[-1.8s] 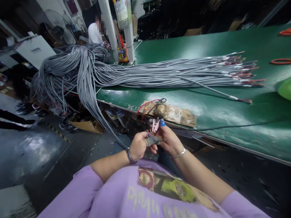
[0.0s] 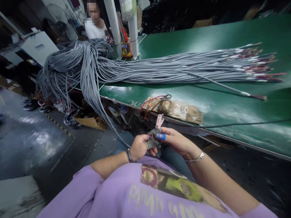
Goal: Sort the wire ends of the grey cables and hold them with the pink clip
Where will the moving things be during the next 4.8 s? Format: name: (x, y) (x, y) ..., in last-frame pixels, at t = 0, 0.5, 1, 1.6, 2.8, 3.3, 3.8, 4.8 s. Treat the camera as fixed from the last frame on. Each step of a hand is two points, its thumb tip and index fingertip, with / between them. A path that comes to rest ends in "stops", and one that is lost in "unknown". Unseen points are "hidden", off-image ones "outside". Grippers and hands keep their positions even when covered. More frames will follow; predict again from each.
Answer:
grey cable with coloured wire ends: (150, 141) (150, 141) (150, 141) (148, 139) (148, 138) (151, 132) (150, 134) (148, 140)
left hand: (163, 142)/(155, 146) (163, 142)/(155, 146) (163, 142)/(155, 147) (157, 136)/(154, 142) (155, 135)/(152, 142) (160, 130)/(155, 137) (158, 132)/(154, 139) (156, 139)/(152, 143)
right hand: (157, 136)/(154, 137) (154, 138)/(157, 137) (152, 137)/(155, 131) (154, 135)/(158, 131) (157, 128)/(158, 131) (161, 115)/(155, 121) (167, 117)/(158, 125) (155, 138)/(159, 140)

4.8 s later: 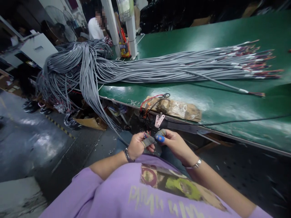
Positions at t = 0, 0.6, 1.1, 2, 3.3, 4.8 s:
grey cable with coloured wire ends: (147, 139) (147, 139) (148, 139) (151, 132) (152, 129) (147, 140)
left hand: (155, 137)/(152, 142) (159, 140)/(152, 143) (158, 139)/(153, 142) (160, 130)/(157, 134) (155, 133)/(151, 137) (159, 140)/(150, 143)

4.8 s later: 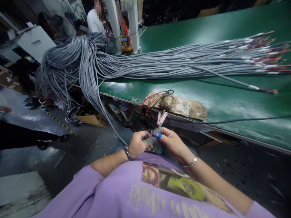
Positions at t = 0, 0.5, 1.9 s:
grey cable with coloured wire ends: (148, 137) (148, 135) (152, 129)
left hand: (161, 138)/(152, 141) (158, 133)/(151, 138) (163, 128)/(158, 132)
right hand: (152, 134)/(155, 136) (160, 129)/(159, 134) (167, 114)/(157, 121)

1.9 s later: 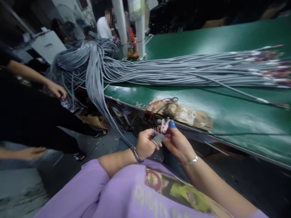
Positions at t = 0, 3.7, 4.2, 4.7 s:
bunch of grey cables with white sleeves: hidden (134, 128) (147, 147) (141, 155)
left hand: (168, 136)/(162, 139) (133, 130)/(132, 128) (140, 150)/(142, 146) (140, 165)/(147, 148)
right hand: (172, 121)/(162, 128) (149, 143)/(149, 123) unknown

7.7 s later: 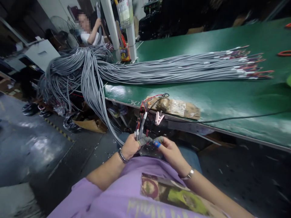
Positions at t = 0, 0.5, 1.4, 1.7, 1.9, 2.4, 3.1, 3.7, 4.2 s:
left hand: (154, 139)/(150, 142) (158, 148)/(151, 147) (149, 133)/(145, 141) (151, 137)/(146, 142) (149, 134)/(146, 142) (151, 137)/(146, 144) (153, 140)/(145, 144) stops
right hand: (153, 140)/(155, 144) (147, 140)/(148, 142) (149, 136)/(152, 139) (149, 134)/(150, 138) (150, 135)/(151, 139) (150, 135)/(150, 136) (148, 138)/(151, 141) (150, 138)/(151, 135) (148, 138)/(151, 134)

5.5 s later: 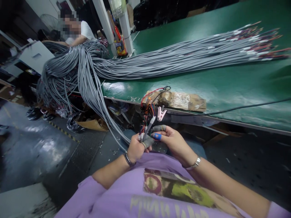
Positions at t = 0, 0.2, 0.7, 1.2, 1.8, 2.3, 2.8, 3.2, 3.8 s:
bunch of grey cables with white sleeves: (144, 137) (144, 136) (145, 128) (147, 125) (147, 126) (146, 127) (147, 127) (148, 133) (149, 135)
left hand: (156, 138)/(149, 144) (156, 137)/(149, 143) (157, 132)/(152, 135) (161, 126)/(156, 130) (162, 129)/(154, 134) (161, 126)/(158, 133) (162, 126)/(157, 133) (163, 133)/(157, 140) (164, 137)/(158, 142)
right hand: (151, 135)/(155, 131) (154, 129)/(155, 128) (164, 110)/(155, 119) (161, 109)/(153, 115) (168, 107)/(155, 114) (162, 109)/(154, 116) (164, 109)/(156, 116) (160, 131)/(159, 133) (154, 132)/(158, 136)

